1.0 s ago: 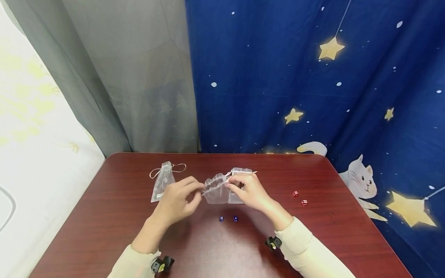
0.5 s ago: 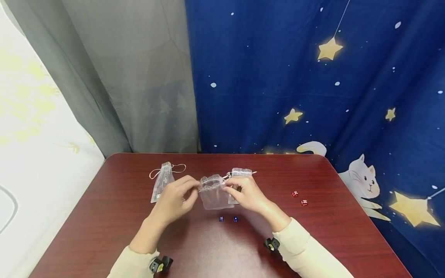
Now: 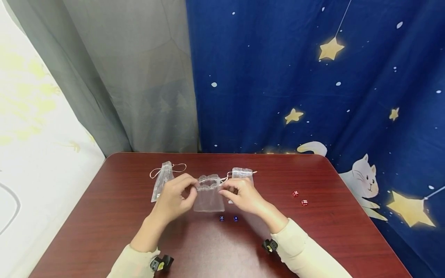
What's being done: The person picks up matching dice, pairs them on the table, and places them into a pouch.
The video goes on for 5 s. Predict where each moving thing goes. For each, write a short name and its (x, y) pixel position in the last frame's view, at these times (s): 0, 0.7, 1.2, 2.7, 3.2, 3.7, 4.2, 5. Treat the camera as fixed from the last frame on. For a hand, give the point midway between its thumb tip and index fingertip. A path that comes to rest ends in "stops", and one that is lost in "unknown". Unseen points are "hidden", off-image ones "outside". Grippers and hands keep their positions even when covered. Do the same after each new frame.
blue die: (222, 219) (222, 219) hidden (226, 188) (224, 176) (215, 173) (204, 211) (199, 210)
right hand: (215, 193) (216, 202) (217, 216) (220, 192) (218, 178) (210, 176) (204, 177) (221, 184)

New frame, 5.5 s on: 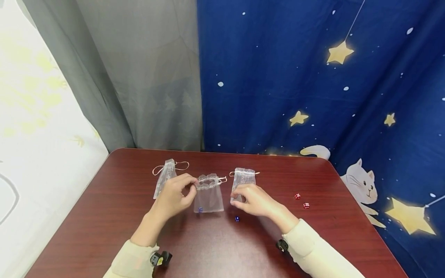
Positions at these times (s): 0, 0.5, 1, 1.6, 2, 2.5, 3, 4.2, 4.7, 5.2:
sheer white drawstring pouch: (209, 195) (208, 195) (209, 196) (209, 195) (209, 195) (209, 195) (211, 196) (213, 196) (213, 193) (218, 190)
blue die: (200, 210) (199, 210) (200, 211) (200, 211) (200, 211) (199, 211) (201, 211) (206, 210) (210, 210) (218, 204)
blue die: (237, 219) (237, 219) (237, 218) (237, 216) (237, 209) (235, 187) (226, 178) (213, 210) (216, 209) (224, 204)
left hand: (191, 186) (191, 186) (192, 187) (192, 187) (192, 187) (191, 187) (195, 188) (200, 186) (197, 182) (199, 178)
right hand: (227, 202) (229, 214) (230, 219) (230, 221) (228, 212) (228, 189) (219, 180) (218, 183) (222, 182) (224, 178)

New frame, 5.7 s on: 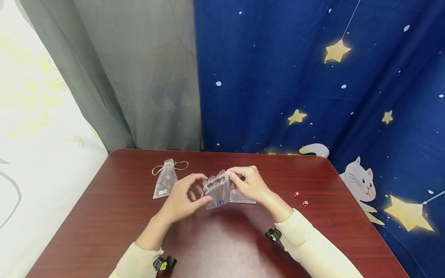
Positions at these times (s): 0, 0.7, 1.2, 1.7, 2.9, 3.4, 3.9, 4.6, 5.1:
sheer white drawstring pouch: (218, 190) (214, 187) (209, 187) (204, 189) (202, 182) stops
blue die: (216, 205) (210, 199) (204, 198) (200, 196) (197, 194) stops
blue die: (221, 202) (215, 200) (209, 200) (203, 199) (200, 195) stops
left hand: (205, 190) (189, 177) (179, 173) (169, 179) (169, 177) (189, 182) (211, 193) (225, 198) (229, 201)
right hand: (223, 176) (224, 175) (230, 175) (231, 177) (224, 168) (231, 172) (245, 178) (269, 181) (281, 186)

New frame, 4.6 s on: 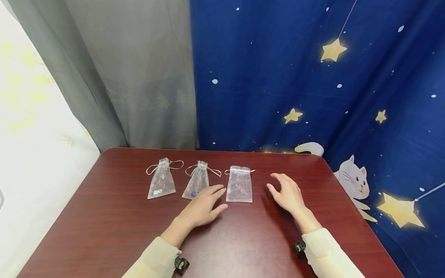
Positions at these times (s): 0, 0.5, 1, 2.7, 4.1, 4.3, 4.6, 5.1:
red die: hidden hidden (292, 192) (283, 191) (253, 200) (248, 205) (245, 210) (245, 214)
left hand: (222, 197) (225, 200) (228, 209) unknown
right hand: (265, 180) (278, 185) (282, 187) (274, 193) (244, 203) (240, 208) (236, 214) (236, 218)

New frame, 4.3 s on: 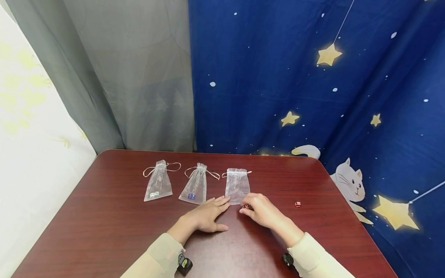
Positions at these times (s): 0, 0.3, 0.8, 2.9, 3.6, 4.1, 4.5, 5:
red die: (245, 207) (242, 213) (242, 216) stops
right hand: (237, 210) (233, 216) (233, 220) (261, 193) (278, 199) (285, 203) (291, 203) (292, 206)

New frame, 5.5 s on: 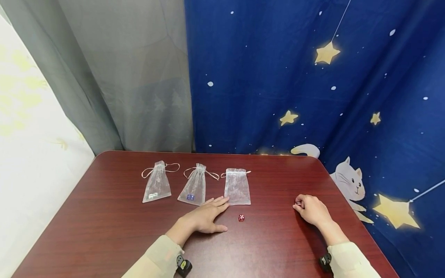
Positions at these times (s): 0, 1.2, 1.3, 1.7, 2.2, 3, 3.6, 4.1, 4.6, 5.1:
red die: (298, 203) (287, 199) (285, 200) (278, 200) (270, 203) (256, 212) (254, 214) stops
right hand: (292, 207) (280, 203) (278, 203) (271, 204) (263, 207) (249, 216) (248, 218) (247, 217) (251, 203) (250, 195)

